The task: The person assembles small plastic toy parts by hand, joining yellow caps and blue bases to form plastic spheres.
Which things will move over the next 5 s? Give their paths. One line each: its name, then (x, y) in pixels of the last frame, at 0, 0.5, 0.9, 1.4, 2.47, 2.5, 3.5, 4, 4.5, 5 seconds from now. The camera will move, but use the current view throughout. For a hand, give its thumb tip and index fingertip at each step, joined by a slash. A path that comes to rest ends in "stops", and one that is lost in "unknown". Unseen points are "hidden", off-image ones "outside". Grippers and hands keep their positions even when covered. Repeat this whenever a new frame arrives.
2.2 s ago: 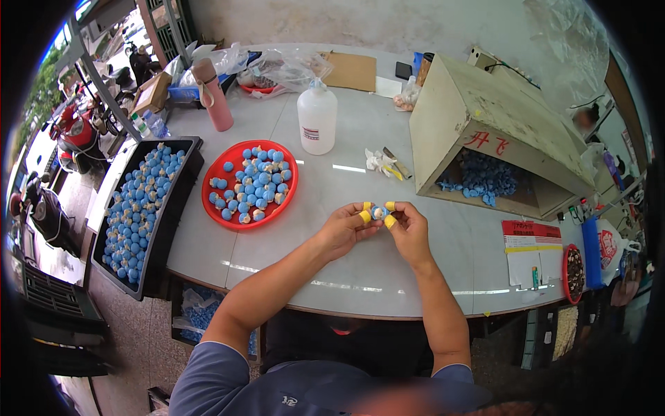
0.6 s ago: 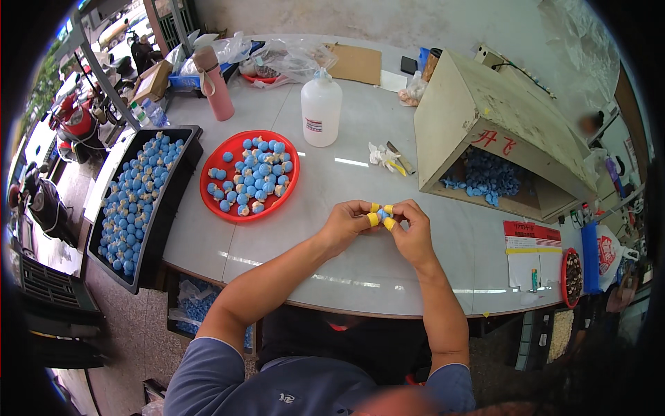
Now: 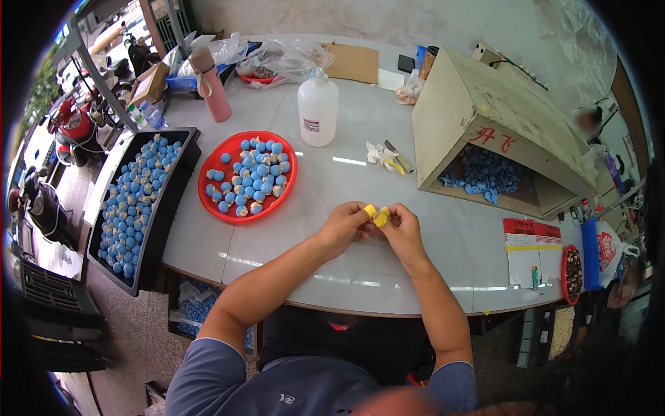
right hand: (378, 212)/(381, 218) (388, 211)/(389, 223) (388, 212)/(390, 224) (392, 204)/(389, 218) (382, 217)/(384, 214) (382, 217)/(384, 214) (383, 220)/(382, 212) (383, 215)/(381, 209) stops

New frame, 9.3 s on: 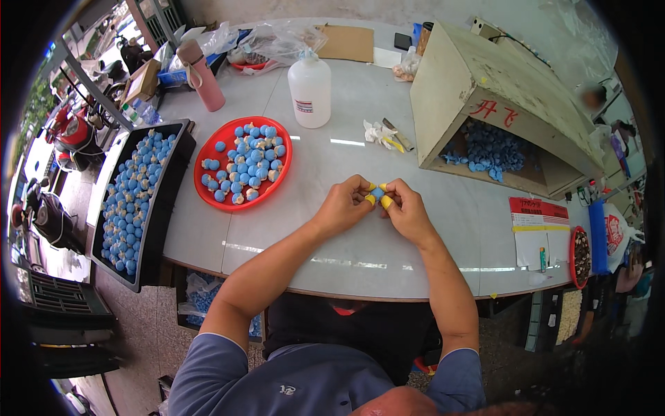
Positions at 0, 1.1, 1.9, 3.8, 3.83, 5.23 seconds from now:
blue and cream toy sphere: (377, 193) (377, 189) (340, 157) hidden hidden hidden
small white glue bottle: (537, 279) (537, 279) hidden hidden hidden (521, 249)
left hand: (370, 201)/(369, 191) (371, 193)/(371, 180) (344, 162)/(336, 153) (379, 202)/(377, 183) (377, 201)/(376, 182) (383, 218)/(387, 210)
right hand: (384, 197)/(384, 192) (386, 196)/(386, 185) (392, 186)/(389, 176) (443, 141)/(449, 129) (443, 146)/(449, 135) (510, 244)/(517, 242)

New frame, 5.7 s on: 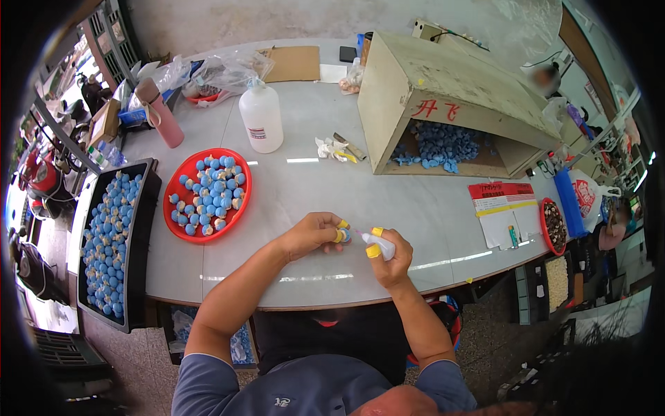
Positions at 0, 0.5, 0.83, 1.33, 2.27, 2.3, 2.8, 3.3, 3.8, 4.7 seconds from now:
blue and cream toy sphere: (345, 235) (346, 241) (345, 236) (345, 233) (343, 236) (343, 236) (344, 237) (343, 235) (348, 228) (335, 219)
small white glue bottle: (380, 245) (370, 248) (365, 251) (359, 254) (361, 254) (361, 254) (365, 255) (369, 257) (425, 244) hidden
left hand: (342, 234)/(348, 230) (342, 242)/(348, 237) (341, 235)/(346, 230) (341, 232)/(345, 227) (342, 234)/(345, 231) (343, 234)/(345, 231) (341, 235)/(345, 232) (340, 233)/(345, 231) (340, 225)/(347, 224) (331, 220)/(336, 214)
right hand: (371, 241)/(376, 230) (361, 245)/(368, 237) (357, 248)/(365, 240) (353, 251)/(361, 244) (355, 250)/(363, 243) (355, 250)/(363, 243) (356, 250)/(364, 243) (360, 251)/(368, 244) (414, 247)/(424, 235) (473, 226)/(478, 218)

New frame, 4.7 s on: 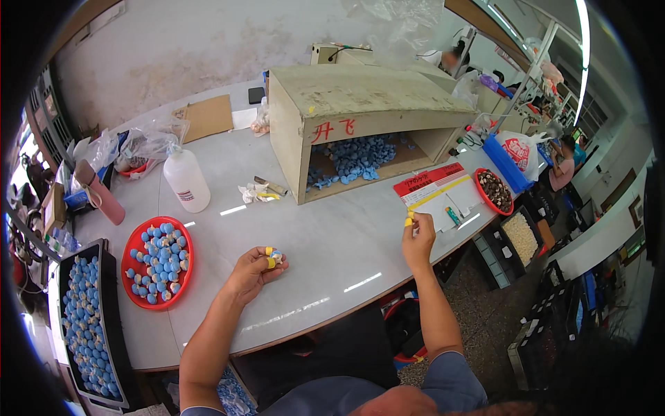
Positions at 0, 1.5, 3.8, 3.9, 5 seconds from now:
left hand: (273, 259)/(277, 252) (270, 249)/(273, 242) (257, 248)/(267, 251) (256, 247)/(266, 251) (262, 250)/(266, 253)
right hand: (410, 223)/(412, 214) (284, 241)/(278, 234) (270, 246)/(275, 247) stops

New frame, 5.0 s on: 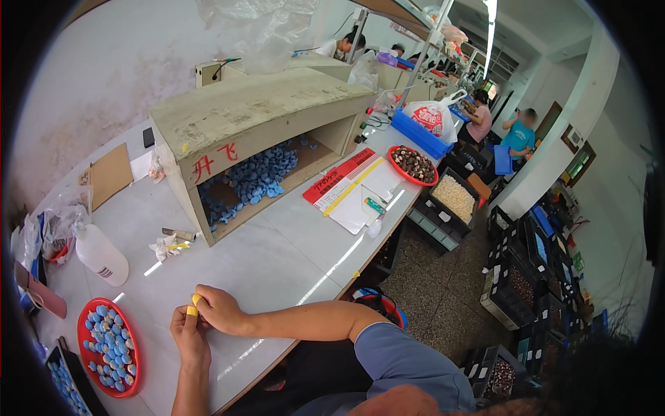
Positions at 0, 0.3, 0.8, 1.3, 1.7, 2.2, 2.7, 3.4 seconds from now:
blue and cream toy sphere: hidden hidden hidden hidden (195, 290) (202, 298) (204, 300) (117, 309)
left hand: (191, 306)/(196, 308) (192, 306)/(198, 308) (192, 304)/(198, 306) (188, 306)/(193, 306) (191, 295)/(190, 290) (199, 304)/(198, 298) (204, 308)/(201, 302) (121, 315)/(125, 301)
right hand: (197, 295)/(205, 302) (199, 296)/(206, 302) (199, 295)/(206, 300) (194, 296)/(200, 301) (200, 288)/(196, 286) (207, 297)/(204, 293) (211, 300)/(207, 296) (212, 274)/(203, 267)

